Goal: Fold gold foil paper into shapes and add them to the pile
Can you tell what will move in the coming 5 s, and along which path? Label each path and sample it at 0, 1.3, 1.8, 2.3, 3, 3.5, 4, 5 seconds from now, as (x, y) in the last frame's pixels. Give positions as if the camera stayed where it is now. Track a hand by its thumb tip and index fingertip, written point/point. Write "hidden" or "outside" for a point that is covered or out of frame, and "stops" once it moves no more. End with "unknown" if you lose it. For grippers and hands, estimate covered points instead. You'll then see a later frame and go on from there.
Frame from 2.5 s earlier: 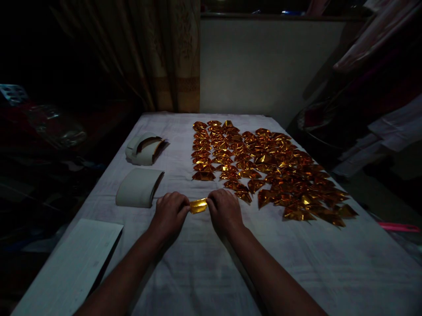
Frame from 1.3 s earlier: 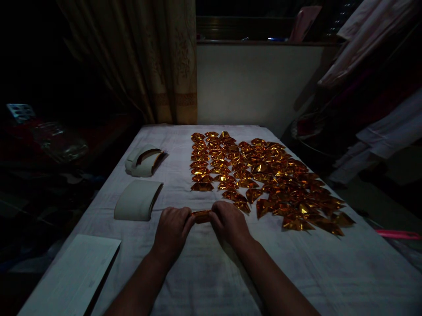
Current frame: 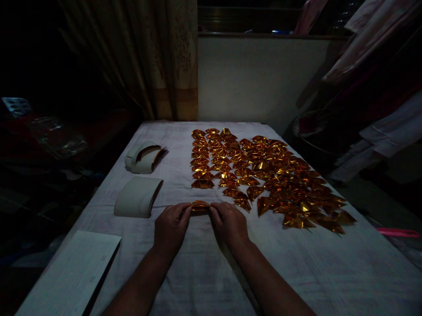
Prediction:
folded gold foil ingot: (200, 208) (199, 211) (201, 211) (203, 195) stops
right hand: (212, 208)/(209, 207) (210, 209)/(206, 213) (212, 207)/(208, 212) (215, 193)/(217, 197) (214, 195)/(215, 193) stops

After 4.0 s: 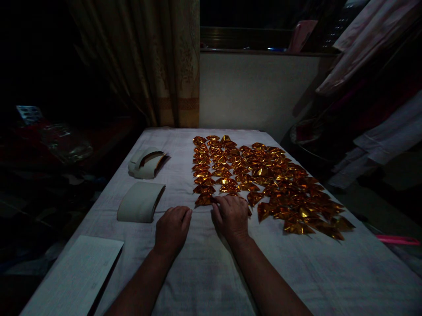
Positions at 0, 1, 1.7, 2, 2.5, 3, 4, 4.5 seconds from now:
left hand: (189, 211)/(190, 215) (189, 212)/(189, 216) (189, 211)/(189, 217) (189, 212)/(189, 217) (189, 212)/(189, 217) (189, 212)/(189, 217) (187, 212)/(188, 216) (182, 196)/(183, 206)

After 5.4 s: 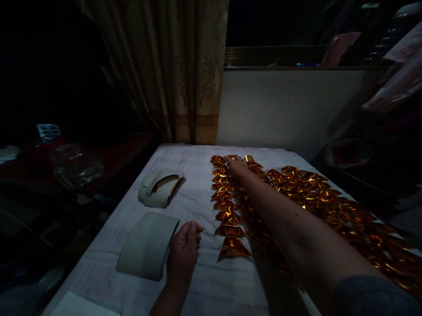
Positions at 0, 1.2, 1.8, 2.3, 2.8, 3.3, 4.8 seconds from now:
right hand: (227, 167)/(223, 158) (231, 180)/(223, 179) (229, 179)/(230, 181) (223, 198)/(221, 188) (223, 199)/(221, 190) (228, 194)/(227, 189) (235, 255)/(233, 244)

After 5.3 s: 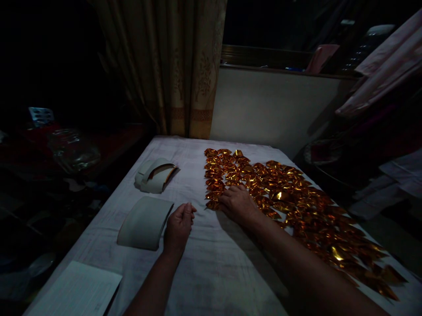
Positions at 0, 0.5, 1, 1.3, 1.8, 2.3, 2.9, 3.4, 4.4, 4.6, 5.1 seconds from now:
gold foil sheet with white back: hidden hidden hidden hidden hidden (160, 219) (198, 239) (219, 263) (234, 280) (227, 301) (218, 276)
left hand: (190, 203)/(194, 214) (198, 211)/(200, 218) (161, 229)/(144, 215) (159, 234)/(154, 221) (156, 237)/(156, 239) (150, 231)/(149, 232) (180, 240)/(179, 236) (202, 251)/(199, 241) (206, 262)/(214, 264) (214, 280)/(221, 268) (215, 251)/(215, 250)
right hand: (220, 204)/(221, 204) (226, 248)/(222, 251) (242, 262)/(235, 264) (243, 263)/(236, 267) (243, 264)/(236, 267) (244, 265)/(237, 267) (246, 265)/(237, 256) (255, 268)/(249, 243) (264, 297)/(254, 295) outside (230, 262)/(226, 260)

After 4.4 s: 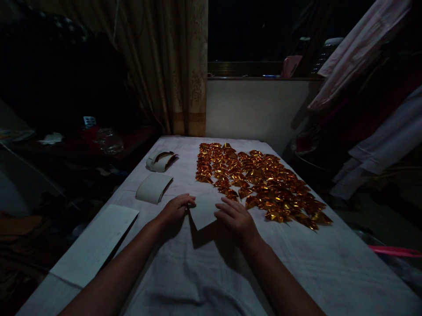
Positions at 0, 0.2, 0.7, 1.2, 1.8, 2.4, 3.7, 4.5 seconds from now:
gold foil sheet with white back: (205, 212) (201, 224) (198, 215) (201, 215) (201, 216) (200, 216) (202, 219) (202, 210)
left hand: (190, 205)/(196, 208) (194, 215)/(200, 212) (195, 198)/(198, 202) (195, 209)/(197, 207) (195, 208)/(195, 208) (194, 208)/(196, 208) (197, 210)/(198, 207) (197, 200)/(195, 204)
right hand: (219, 215)/(214, 215) (212, 230)/(209, 232) (206, 208)/(205, 209) (209, 207)/(208, 206) (209, 211)/(209, 209) (207, 214)/(207, 210) (209, 213)/(208, 206) (211, 201)/(211, 207)

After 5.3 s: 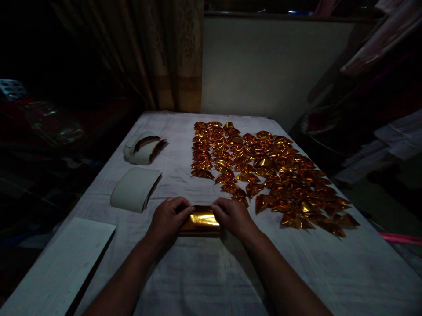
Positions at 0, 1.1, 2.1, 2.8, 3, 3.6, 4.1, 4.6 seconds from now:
gold foil sheet with white back: (201, 220) (206, 217) (201, 218) (201, 219) (199, 218) (200, 219) (200, 219) (194, 191)
left hand: (192, 208)/(189, 211) (199, 218)/(197, 215) (195, 223)/(199, 210) (196, 225)/(200, 210) (195, 227)/(197, 210) (189, 228)/(193, 210) (186, 233)/(191, 215) (191, 204)/(192, 201)
right hand: (213, 207)/(211, 212) (217, 206)/(218, 208) (200, 225)/(206, 222) (210, 221)/(207, 205) (198, 235)/(201, 212) (202, 252)/(203, 222) (210, 237)/(207, 223) (197, 207)/(196, 197)

